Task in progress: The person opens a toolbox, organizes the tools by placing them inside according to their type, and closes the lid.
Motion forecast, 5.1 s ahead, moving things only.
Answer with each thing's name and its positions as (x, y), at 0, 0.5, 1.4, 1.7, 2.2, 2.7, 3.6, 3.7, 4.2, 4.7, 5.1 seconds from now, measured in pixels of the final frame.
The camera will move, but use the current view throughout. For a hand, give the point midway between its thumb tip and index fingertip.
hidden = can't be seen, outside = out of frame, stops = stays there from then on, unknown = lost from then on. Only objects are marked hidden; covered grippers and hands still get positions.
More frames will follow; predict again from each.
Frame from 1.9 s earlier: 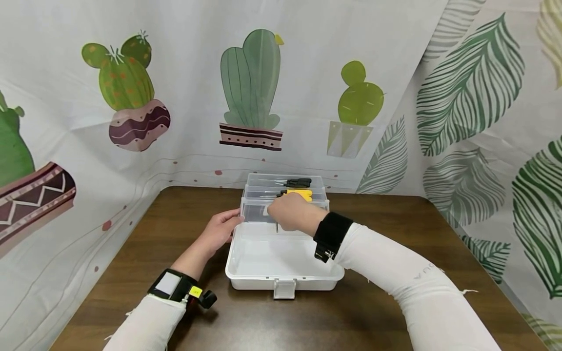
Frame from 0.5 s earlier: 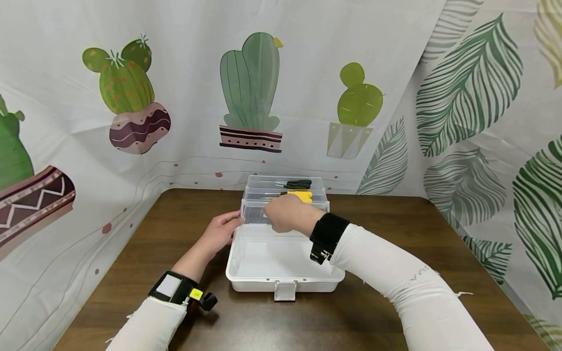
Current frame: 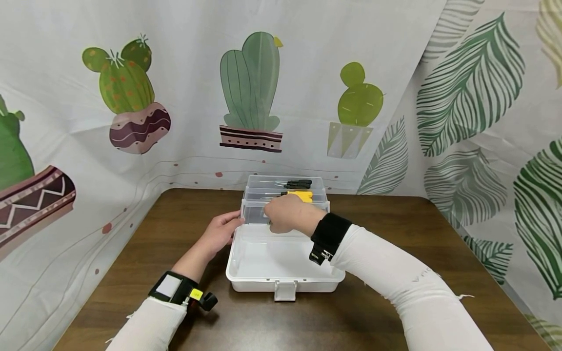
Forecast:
right hand: (270, 225) (273, 226) (353, 213) (376, 231) (390, 241) (389, 245) stops

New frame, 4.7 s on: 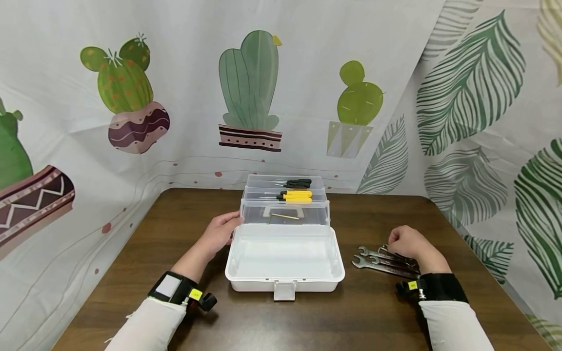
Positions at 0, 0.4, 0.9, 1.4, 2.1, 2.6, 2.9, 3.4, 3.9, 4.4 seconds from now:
small silver hex key: (386, 246) (386, 244) (387, 244) (387, 243) (387, 242) (387, 241) (388, 243) (393, 247) (399, 250) (397, 245)

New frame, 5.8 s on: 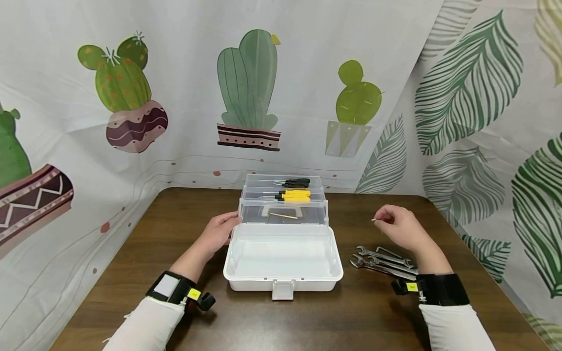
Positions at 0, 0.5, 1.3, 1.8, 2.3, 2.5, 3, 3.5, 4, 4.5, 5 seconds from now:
small silver hex key: (377, 220) (368, 222) (355, 224) (353, 225) (350, 227) (349, 228) (340, 232) (334, 234) (321, 229) (296, 214) (274, 218)
right hand: (372, 221) (363, 222) (350, 225) (348, 226) (345, 227) (344, 228) (337, 232) (329, 235) (316, 230) (293, 214) (273, 219)

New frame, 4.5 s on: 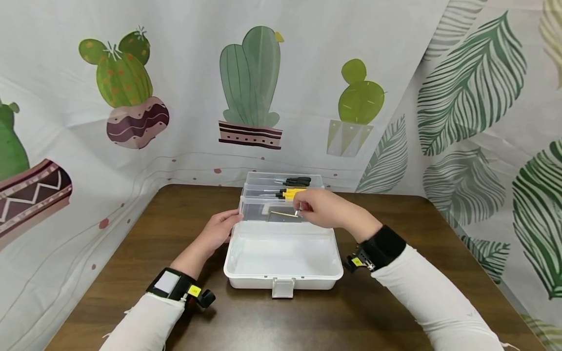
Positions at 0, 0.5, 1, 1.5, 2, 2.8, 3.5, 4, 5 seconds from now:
small silver hex key: (297, 213) (275, 217) hidden hidden hidden hidden hidden (276, 213) (276, 213)
right hand: (294, 213) (274, 218) (269, 223) (268, 222) (266, 221) (265, 220) (269, 220) (323, 212) (384, 249)

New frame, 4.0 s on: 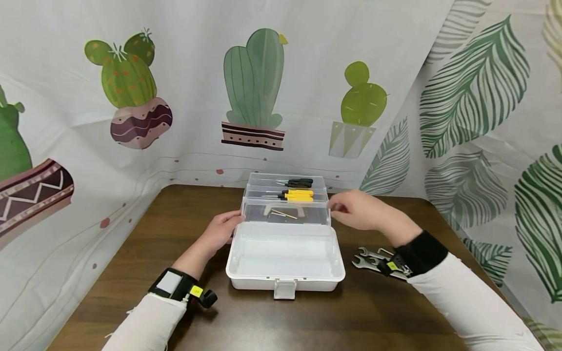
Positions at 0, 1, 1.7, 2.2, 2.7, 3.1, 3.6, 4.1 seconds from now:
larger silver hex key: (386, 253) (386, 253) (385, 248) (385, 247) (388, 247) (390, 247) (391, 244) (391, 238)
right hand: (326, 213) (386, 250) (386, 250) (385, 250) (388, 251) (391, 252) (391, 250) (389, 242)

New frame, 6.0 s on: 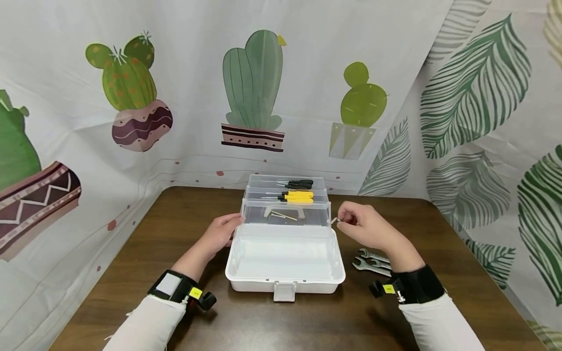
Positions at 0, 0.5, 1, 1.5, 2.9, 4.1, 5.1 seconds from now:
larger silver hex key: (336, 220) (302, 211) (275, 220) hidden hidden (283, 218) (283, 218)
right hand: (336, 223) (303, 212) (277, 220) (270, 222) (268, 220) (347, 222) (383, 259)

